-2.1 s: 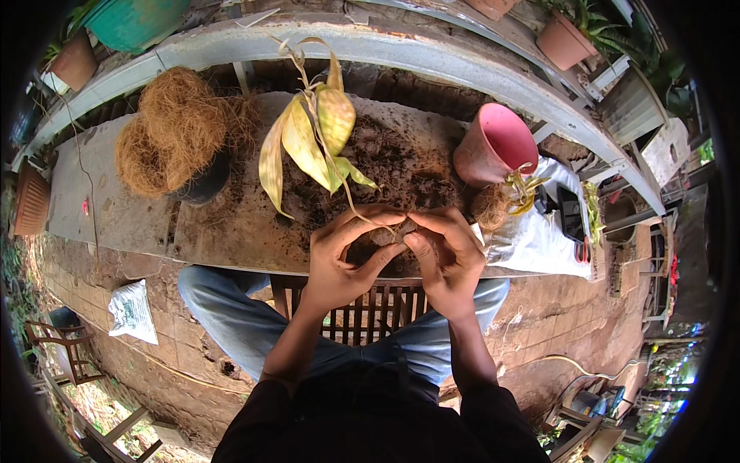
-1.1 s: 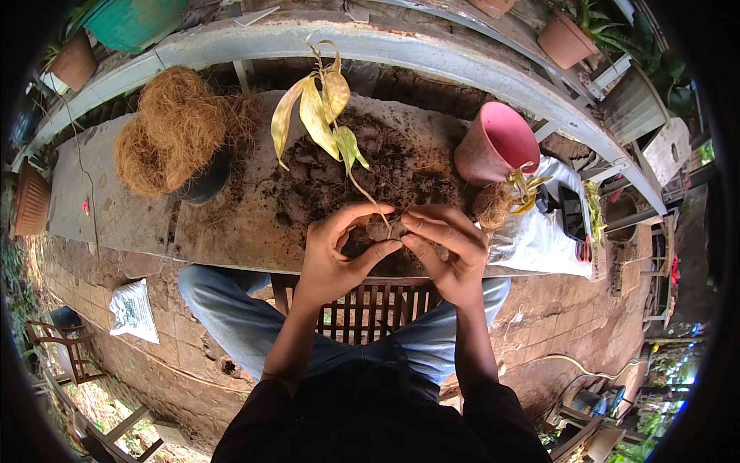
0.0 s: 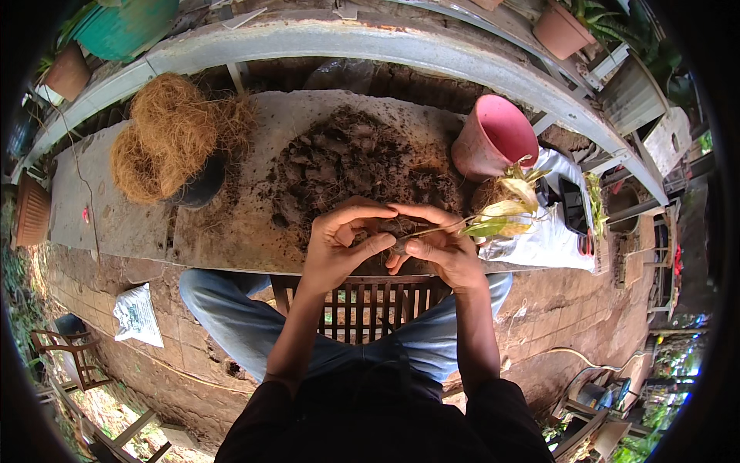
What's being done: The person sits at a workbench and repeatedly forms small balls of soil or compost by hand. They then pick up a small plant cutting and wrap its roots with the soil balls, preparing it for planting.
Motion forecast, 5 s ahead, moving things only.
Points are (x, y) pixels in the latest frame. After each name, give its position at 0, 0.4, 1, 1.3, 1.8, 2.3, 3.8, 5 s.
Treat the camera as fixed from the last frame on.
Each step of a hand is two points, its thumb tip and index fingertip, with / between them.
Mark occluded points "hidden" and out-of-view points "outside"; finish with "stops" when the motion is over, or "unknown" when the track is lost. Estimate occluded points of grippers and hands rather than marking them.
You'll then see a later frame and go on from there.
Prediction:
yellow-leaved plant cutting with soil ball: (474, 226) (477, 218) (463, 185) (470, 202) (480, 224) (477, 224) (390, 169) (313, 209)
left hand: (391, 239)/(391, 210) (394, 238)/(387, 209) (379, 237)/(375, 210) (383, 240)/(381, 212) (385, 220)/(386, 202) (395, 245)/(385, 199) (399, 241)/(404, 210) (381, 236)/(384, 224)
right hand: (406, 248)/(394, 207) (402, 244)/(392, 205) (395, 266)/(394, 207) (395, 266)/(393, 219) (391, 247)/(406, 199) (391, 243)/(409, 193) (386, 245)/(384, 231) (385, 248)/(387, 219)

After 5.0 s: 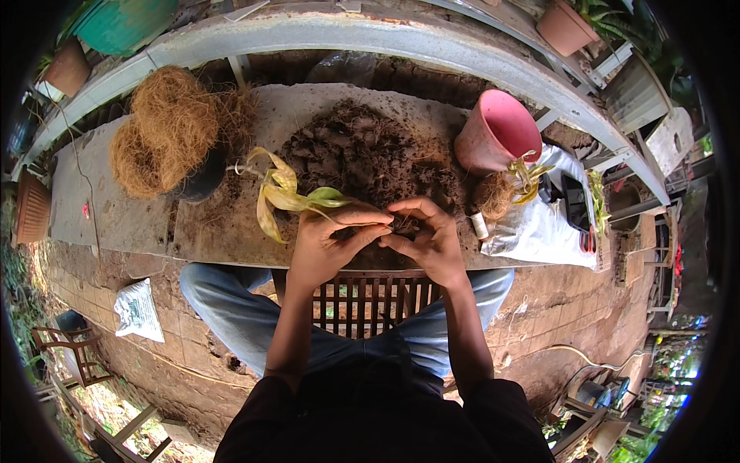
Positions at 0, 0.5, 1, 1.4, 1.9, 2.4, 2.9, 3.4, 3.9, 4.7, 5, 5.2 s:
yellow-leaved plant cutting with soil ball: (314, 201) (300, 212) (326, 161) (316, 173) (314, 167) (362, 144) (321, 172) (345, 153) (340, 166) (347, 172) (336, 184) (342, 192)
left hand: (384, 230)/(387, 217) (374, 226)/(380, 204) (371, 224)/(373, 204) (380, 217)/(386, 205) (368, 218)/(375, 213) (382, 226)/(381, 194) (381, 223)/(379, 200) (376, 251)/(386, 195) (391, 244)/(393, 202) (404, 247)/(405, 209) (409, 246)/(419, 214) (410, 244)/(421, 212)
right hand: (387, 242)/(390, 213) (387, 239)/(384, 208) (380, 238)/(376, 203) (388, 233)/(401, 193) (380, 237)/(385, 198) (384, 235)/(384, 190) (389, 228)/(390, 198) (389, 234)/(392, 205) (402, 234)/(403, 210) (411, 241)/(418, 224) (412, 238)/(428, 203) (415, 236)/(427, 200)

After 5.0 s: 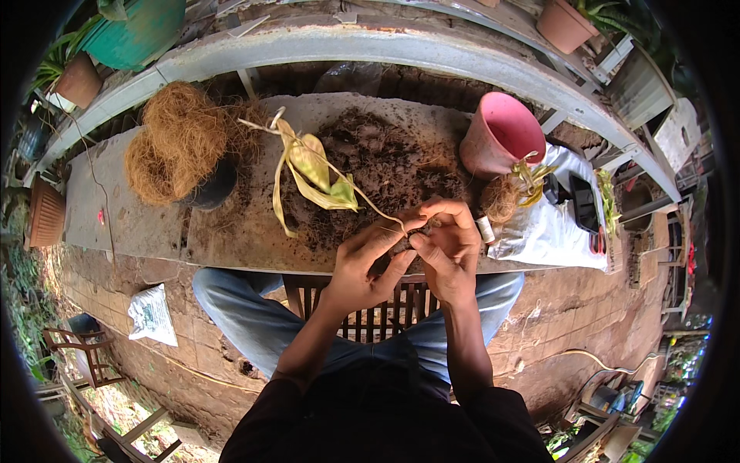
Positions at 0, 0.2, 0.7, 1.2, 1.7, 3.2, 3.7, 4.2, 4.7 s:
yellow-leaved plant cutting with soil ball: (338, 191) (344, 198) (440, 161) (480, 169) (454, 165) (468, 147) (495, 268) (495, 255) (493, 198)
left hand: (410, 250)/(418, 219) (411, 248)/(421, 217) (410, 241)/(390, 195) (386, 219)/(374, 191) (382, 216)/(378, 199) (412, 245)/(413, 219) (406, 244)/(410, 222) (398, 233)/(400, 214) (397, 231)/(397, 206)
right hand: (412, 242)/(427, 207) (415, 240)/(426, 205) (411, 241)/(413, 222) (431, 222)/(432, 234) (416, 221)/(431, 237) (450, 215)/(444, 188) (405, 235)/(435, 244) (440, 219)/(423, 215) (434, 205)/(428, 178)

